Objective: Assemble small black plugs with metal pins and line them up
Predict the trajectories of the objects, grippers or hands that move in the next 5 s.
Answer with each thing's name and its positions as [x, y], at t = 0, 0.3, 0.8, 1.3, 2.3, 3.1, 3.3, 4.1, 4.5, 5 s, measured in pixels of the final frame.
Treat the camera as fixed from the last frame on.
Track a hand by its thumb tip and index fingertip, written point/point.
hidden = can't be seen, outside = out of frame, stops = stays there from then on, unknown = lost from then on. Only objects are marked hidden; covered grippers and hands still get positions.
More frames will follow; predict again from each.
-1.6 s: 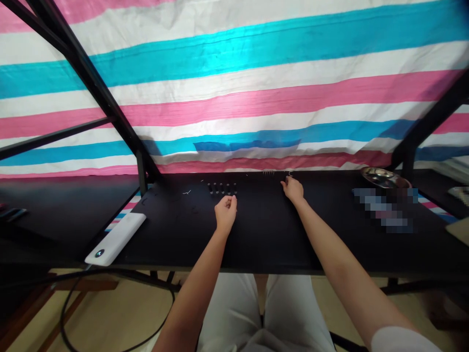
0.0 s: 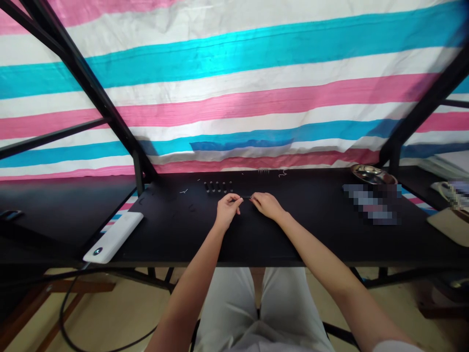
small black plug with metal pin: [247, 198] [248, 198] [252, 196] [248, 201] [236, 187] stops
left hand: [243, 199]/[239, 199] [243, 200]/[239, 200] [241, 199]/[239, 201] [245, 202]/[243, 199] [221, 193]/[222, 194] [242, 207]/[238, 198] [243, 207]/[238, 198] unknown
right hand: [252, 200]/[252, 201] [253, 198]/[254, 201] [256, 196]/[254, 195] [252, 199]/[250, 193] [234, 191]/[237, 193] [257, 195]/[257, 190] [271, 197]/[269, 190] [324, 188]/[333, 177] [316, 193]/[321, 186] [313, 194]/[319, 187]

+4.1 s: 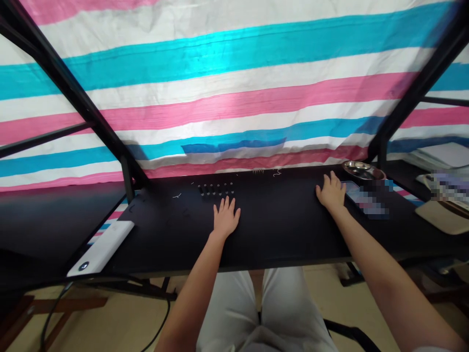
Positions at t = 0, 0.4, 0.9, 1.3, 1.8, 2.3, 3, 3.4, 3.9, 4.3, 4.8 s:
small black plug with metal pin: [232, 189] [232, 189] [232, 189] [232, 189] [232, 189] [233, 189] [248, 189] [248, 189] [248, 189] [249, 191] [248, 195]
right hand: [318, 186]/[326, 175] [310, 191]/[315, 183] [308, 192]/[313, 185] [308, 192]/[312, 185] [281, 188]/[279, 179] [231, 193]/[233, 188] [253, 191]/[249, 181] [253, 187]/[252, 190] [256, 185]/[257, 188] [254, 188]/[253, 190] [249, 202]/[250, 203]

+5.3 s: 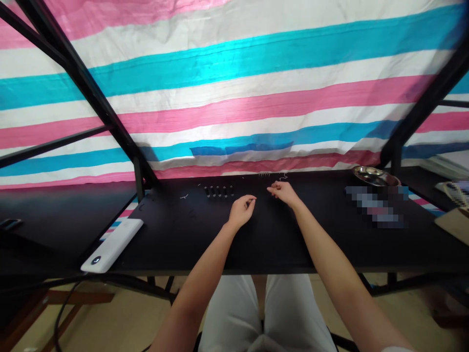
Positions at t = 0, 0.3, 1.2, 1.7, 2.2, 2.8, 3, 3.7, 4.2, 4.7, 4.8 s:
small black plug with metal pin: [270, 190] [279, 181] stops
small black plug with metal pin: [232, 191] [232, 191] [232, 191] [232, 191] [232, 191] [233, 191] [241, 189] [256, 192] [255, 190] [255, 194] [254, 195]
left hand: [255, 202]/[256, 199] [255, 204]/[258, 204] [257, 206]/[260, 206] [257, 206]/[260, 206] [246, 200]/[245, 192] [235, 194]/[236, 189] [239, 194]/[241, 191] [254, 195]/[251, 194] [247, 192]/[245, 192] [254, 196]/[252, 195] [253, 195]/[252, 196]
right hand: [268, 189]/[272, 192] [277, 182]/[279, 184] [279, 183]/[278, 182] [279, 184]/[280, 184] [280, 185]/[282, 180] [285, 183]/[285, 178] [291, 181]/[289, 177] [261, 191]/[260, 194] [264, 189]/[264, 191] [259, 194]/[257, 194] [258, 196]/[256, 195]

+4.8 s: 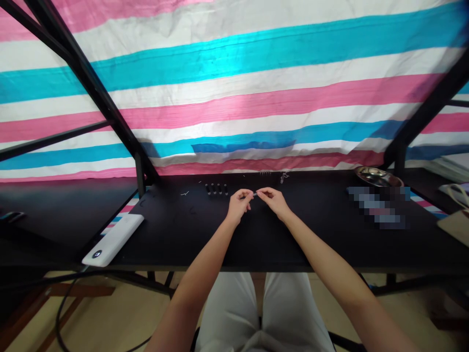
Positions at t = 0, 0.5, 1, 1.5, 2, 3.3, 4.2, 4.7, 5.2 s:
small black plug with metal pin: [255, 193] [255, 196] [255, 200] [261, 193] [283, 184] [282, 180] [277, 180] [278, 180] [282, 181]
left hand: [254, 193]/[252, 194] [254, 195]/[252, 196] [254, 200]/[254, 201] [253, 194]/[253, 196] [255, 202]/[258, 202] [257, 205]/[259, 206] stops
right hand: [258, 194]/[257, 193] [256, 199]/[255, 197] [255, 203]/[252, 205] [261, 195]/[260, 196] [281, 187]/[286, 191] [282, 184]/[283, 185] [276, 183]/[277, 186] [275, 184]/[277, 185] [282, 185]/[282, 185]

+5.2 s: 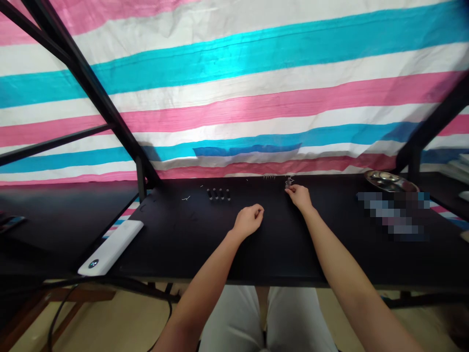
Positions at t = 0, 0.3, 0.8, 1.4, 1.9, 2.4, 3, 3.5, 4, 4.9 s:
small black plug with metal pin: [228, 195] [228, 195] [228, 194] [240, 197] [257, 199] [263, 199] [264, 198] [265, 200] [262, 200] [258, 204]
left hand: [261, 212]/[264, 213] [261, 212]/[263, 213] [236, 200]/[226, 185] [240, 201]/[238, 192] [256, 200]/[254, 197] [260, 201]/[257, 199] [259, 200]/[256, 199] [258, 200]/[257, 200] [258, 200]/[257, 199] [261, 204]/[257, 204]
right hand: [287, 190]/[287, 190] [286, 189]/[287, 190] [287, 193]/[290, 192] [284, 198]/[286, 202] [266, 196]/[264, 195] [268, 195]/[268, 199] [270, 195]/[269, 198] [272, 196]/[271, 199] [269, 199]/[267, 202] [260, 207]/[260, 208]

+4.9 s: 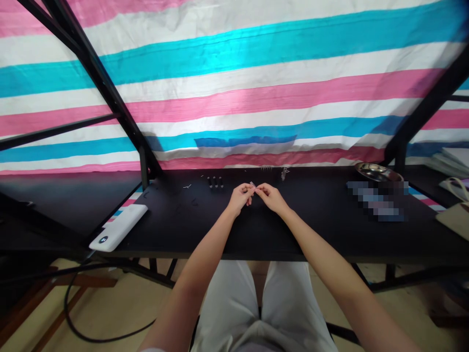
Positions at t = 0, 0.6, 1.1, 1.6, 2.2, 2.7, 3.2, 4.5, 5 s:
small black plug with metal pin: [254, 188] [271, 185] [277, 177] [277, 176] [283, 177] stops
small black plug with metal pin: [221, 182] [221, 182] [221, 182] [221, 182] [221, 182] [221, 182] [221, 182] [255, 182] [258, 184]
left hand: [256, 188]/[254, 190] [251, 187]/[253, 191] [256, 192]/[257, 197] [257, 193]/[257, 198] [256, 193]/[257, 198] [253, 190]/[254, 190] [227, 188]/[216, 174] [249, 183]/[248, 181] [256, 187]/[254, 186]
right hand: [256, 191]/[256, 193] [269, 186]/[272, 188] [276, 180]/[278, 182] [275, 180]/[277, 181] [282, 182]/[284, 183] [282, 182]/[284, 183] [280, 191]/[285, 192] [262, 182]/[262, 182] [261, 184]/[261, 186]

